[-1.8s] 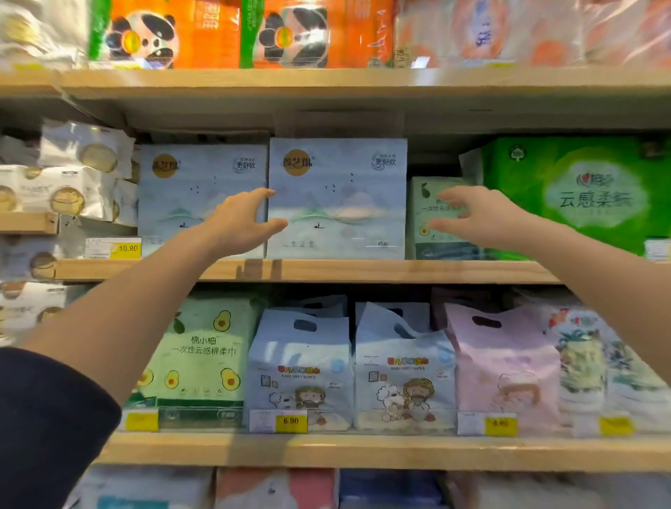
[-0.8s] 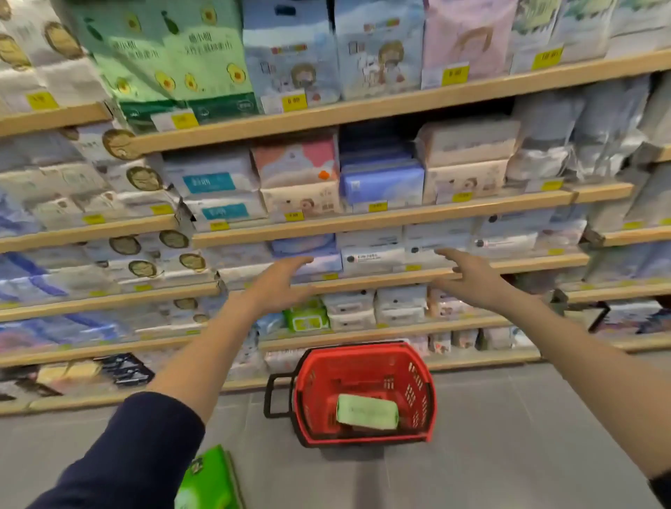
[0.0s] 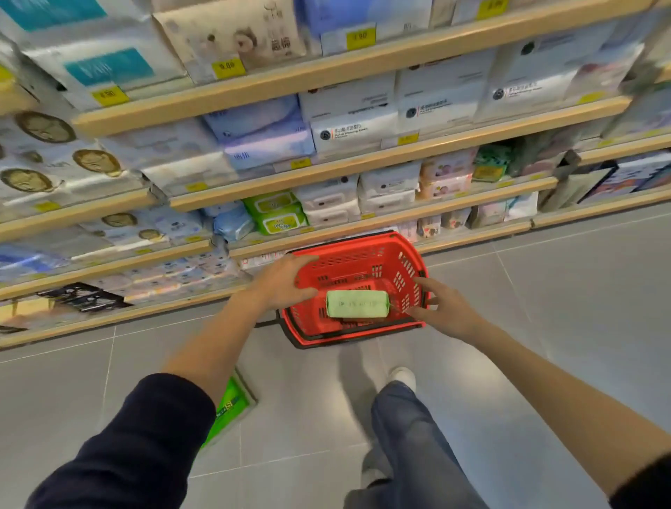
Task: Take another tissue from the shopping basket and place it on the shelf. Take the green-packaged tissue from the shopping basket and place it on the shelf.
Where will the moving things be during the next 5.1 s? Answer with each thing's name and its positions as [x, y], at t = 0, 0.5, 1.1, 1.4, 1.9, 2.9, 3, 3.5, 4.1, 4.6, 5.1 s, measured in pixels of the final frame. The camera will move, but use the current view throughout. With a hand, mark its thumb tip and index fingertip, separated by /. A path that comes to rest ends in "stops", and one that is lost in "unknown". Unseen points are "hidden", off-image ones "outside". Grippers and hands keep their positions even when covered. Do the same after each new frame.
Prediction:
light green avocado-print tissue pack: [358, 304] [358, 304] [357, 300] [357, 301] [356, 277] [302, 60] outside hidden hidden hidden hidden
left hand: [319, 291]/[317, 254] [339, 290]/[339, 267] [344, 325]/[355, 295] [344, 323]/[356, 295] [340, 305]/[352, 273] [272, 140]/[267, 75] [248, 101]/[255, 28] outside unknown
right hand: [409, 311]/[414, 279] [380, 295]/[385, 281] [375, 305]/[382, 284] [375, 308]/[383, 287] [378, 287]/[383, 265] [340, 169]/[387, 84] [330, 127]/[389, 6] unknown

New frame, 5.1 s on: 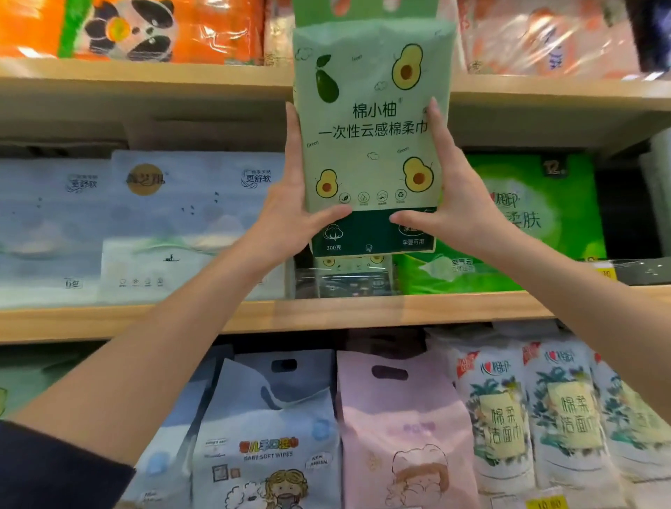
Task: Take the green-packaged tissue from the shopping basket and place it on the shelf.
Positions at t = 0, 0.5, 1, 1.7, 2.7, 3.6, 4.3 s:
light green avocado-print tissue pack: [372, 126] [363, 178] [359, 210] [350, 224] [346, 222] hidden hidden
left hand: [354, 205]/[290, 103] [345, 235]/[296, 145] [343, 258]/[319, 169] [334, 262]/[309, 187] [252, 278]/[258, 262] unknown
right hand: [390, 215]/[430, 102] [376, 245]/[410, 153] [377, 267]/[394, 173] [373, 264]/[382, 189] [383, 290]/[382, 252] unknown

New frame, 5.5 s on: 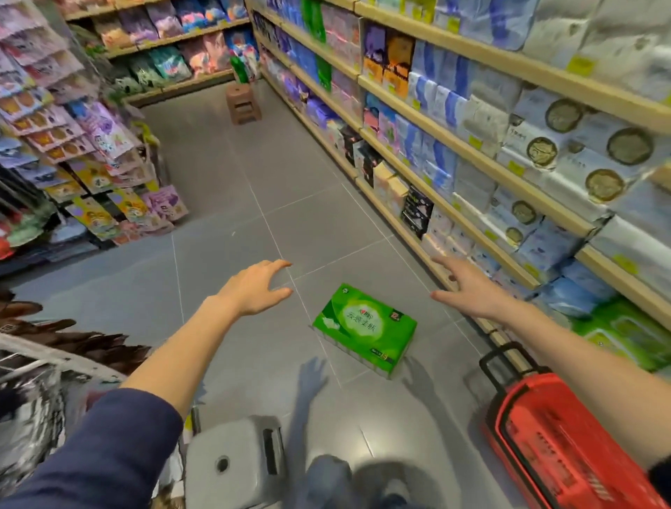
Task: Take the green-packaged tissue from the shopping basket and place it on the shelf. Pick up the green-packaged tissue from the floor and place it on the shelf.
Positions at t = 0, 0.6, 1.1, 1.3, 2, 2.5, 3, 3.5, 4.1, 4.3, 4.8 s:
large bright green tissue multipack: [364, 326] [364, 326] [364, 326] [364, 326] [363, 326] [364, 325] [367, 294] [385, 197] [412, 70] [431, 49] [506, 30]
left hand: [290, 288]/[289, 260] [320, 234]/[332, 219] [323, 262]/[330, 250] [328, 284]/[335, 271] [336, 321]/[338, 300] [336, 322]/[341, 296] [337, 289]/[344, 263] [341, 194]/[350, 155] [342, 85]/[350, 9] [357, 69]/outside [416, 46]/outside
right hand: [428, 294]/[430, 256] [415, 277]/[436, 263] [396, 306]/[414, 294] [388, 320]/[403, 307] [382, 350]/[400, 335] [381, 350]/[399, 329] [386, 321]/[406, 297] [412, 234]/[443, 193] [456, 130]/[509, 50] [475, 115]/[538, 18] [524, 126]/outside

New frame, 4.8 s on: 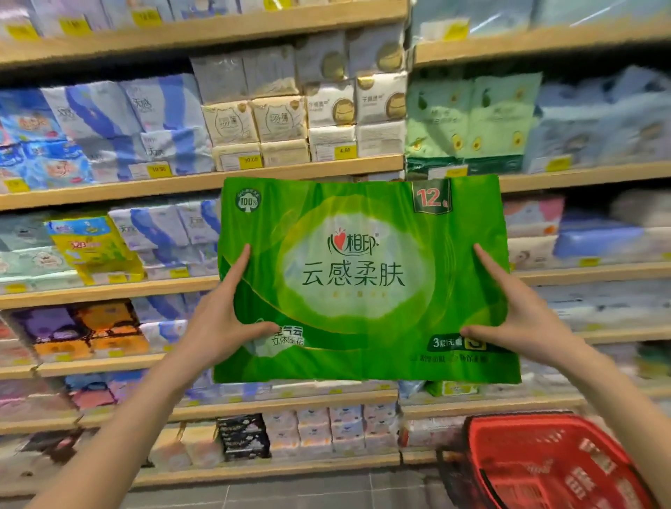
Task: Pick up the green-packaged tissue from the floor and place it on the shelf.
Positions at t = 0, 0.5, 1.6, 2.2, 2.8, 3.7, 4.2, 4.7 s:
large bright green tissue multipack: [365, 280] [631, 306] outside outside outside outside outside outside
left hand: [280, 327]/[248, 240] [462, 327]/[449, 213] outside outside outside outside outside outside
right hand: [457, 333]/[474, 241] outside unknown

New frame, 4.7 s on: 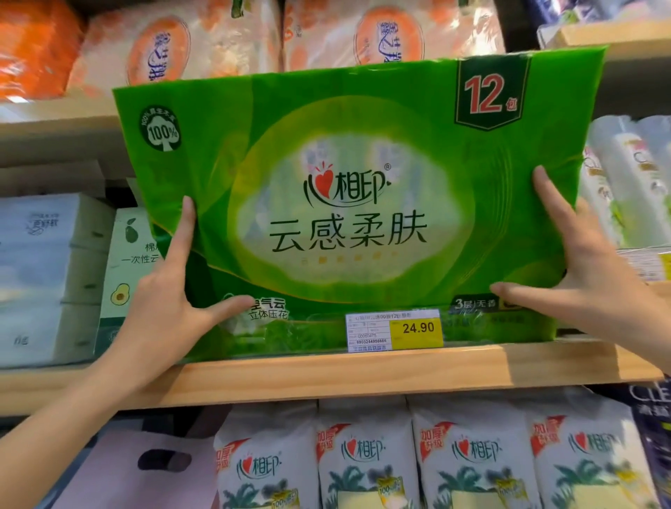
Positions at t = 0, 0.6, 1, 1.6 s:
large bright green tissue multipack: [359, 210] [359, 207] [357, 213] [365, 246]
left hand: [257, 302]/[191, 191] [241, 230]/[190, 140] [312, 166]/[257, 60] [318, 199]/[299, 144]
right hand: [488, 290]/[530, 161] [396, 208]/[429, 66] [392, 211]/[421, 70] [384, 222]/[386, 145]

